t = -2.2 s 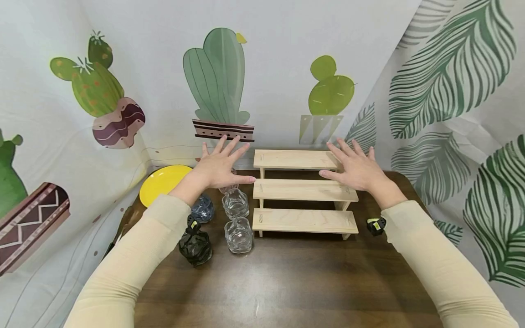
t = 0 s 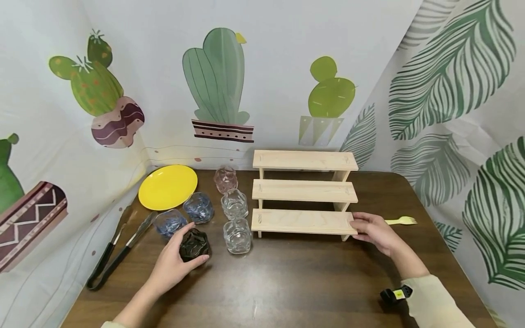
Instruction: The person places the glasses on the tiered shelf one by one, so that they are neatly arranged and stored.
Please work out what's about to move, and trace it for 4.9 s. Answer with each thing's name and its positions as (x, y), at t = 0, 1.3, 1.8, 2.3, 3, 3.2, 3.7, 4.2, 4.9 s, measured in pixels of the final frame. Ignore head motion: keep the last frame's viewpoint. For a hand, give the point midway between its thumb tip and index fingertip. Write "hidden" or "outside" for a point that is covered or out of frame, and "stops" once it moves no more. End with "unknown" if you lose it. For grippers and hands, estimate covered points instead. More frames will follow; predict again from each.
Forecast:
dark smoky green glass: (194, 246) (196, 245) (200, 229) (230, 193) (307, 154) (320, 152) (330, 148) stops
left hand: (201, 240) (199, 246) (205, 229) (235, 193) (311, 153) (324, 150) (333, 146) (334, 145) (318, 149)

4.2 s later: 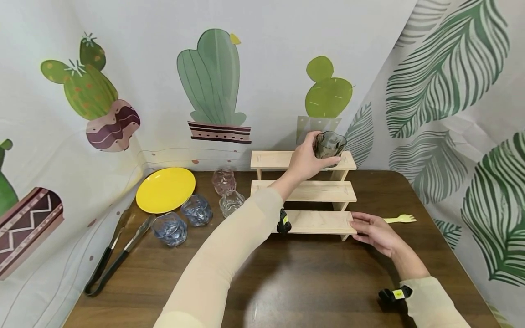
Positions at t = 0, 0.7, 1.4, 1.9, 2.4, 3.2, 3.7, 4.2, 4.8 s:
blue tinted glass: (170, 230) (170, 230) (170, 230) (170, 230) (170, 230) (168, 229) (167, 230) (167, 220) (182, 196)
left hand: (331, 144) (316, 149) (250, 182) (191, 203) (171, 215) (169, 224) (166, 224) (168, 213) (186, 189)

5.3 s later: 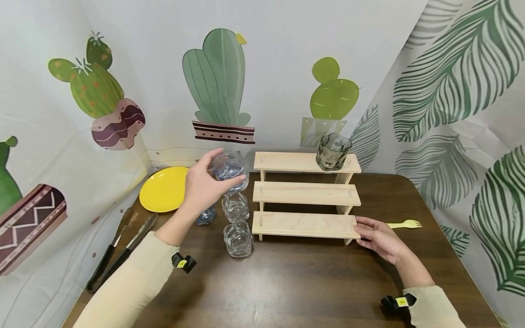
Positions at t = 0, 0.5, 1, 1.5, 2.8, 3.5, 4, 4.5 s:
blue tinted glass: (229, 170) (265, 155) (287, 151) (291, 151) stops
left hand: (234, 163) (271, 146) (294, 143) (298, 142) (275, 162) (247, 218) (243, 234) (243, 236)

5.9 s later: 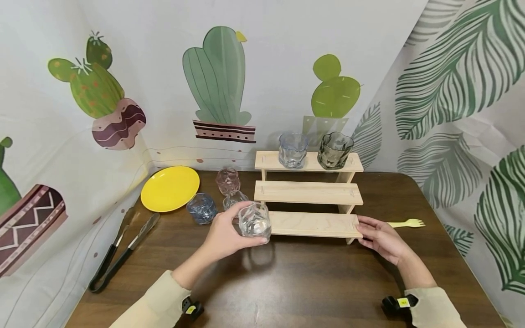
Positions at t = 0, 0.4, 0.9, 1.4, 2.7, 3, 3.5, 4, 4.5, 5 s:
clear glass: (254, 221) (282, 208) (318, 194) (334, 190) stops
left hand: (261, 223) (289, 208) (324, 194) (340, 189) (328, 184) (306, 186) (246, 189) (208, 195) (204, 202) (203, 205)

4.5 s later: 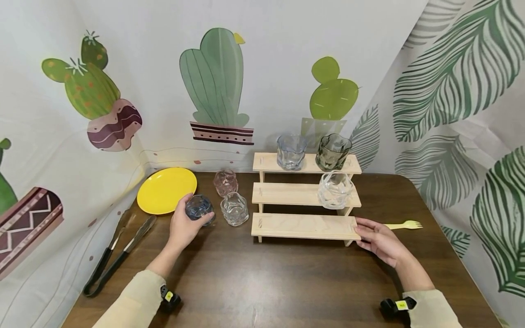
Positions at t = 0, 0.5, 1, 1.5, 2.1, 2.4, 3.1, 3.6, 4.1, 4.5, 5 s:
blue tinted glass: (199, 209) (197, 209) (191, 208) (186, 198) (218, 188) (240, 186) (282, 187) (288, 187) stops
left hand: (202, 204) (201, 207) (195, 205) (191, 195) (223, 186) (246, 184) (288, 186) (293, 184) (291, 184) (266, 186) (238, 197)

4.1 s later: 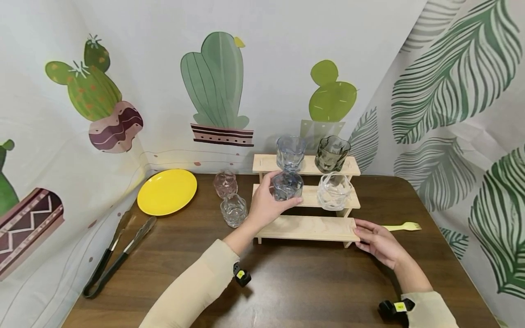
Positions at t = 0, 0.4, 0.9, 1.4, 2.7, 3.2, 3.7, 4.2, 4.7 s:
clear glass: (234, 211) (234, 211) (234, 211) (234, 210) (233, 208) (235, 210) (255, 219) (286, 227) (319, 229)
left hand: (291, 185) (266, 187) (238, 199) (236, 206) (236, 207) (236, 208) (256, 218) (288, 227) (322, 229)

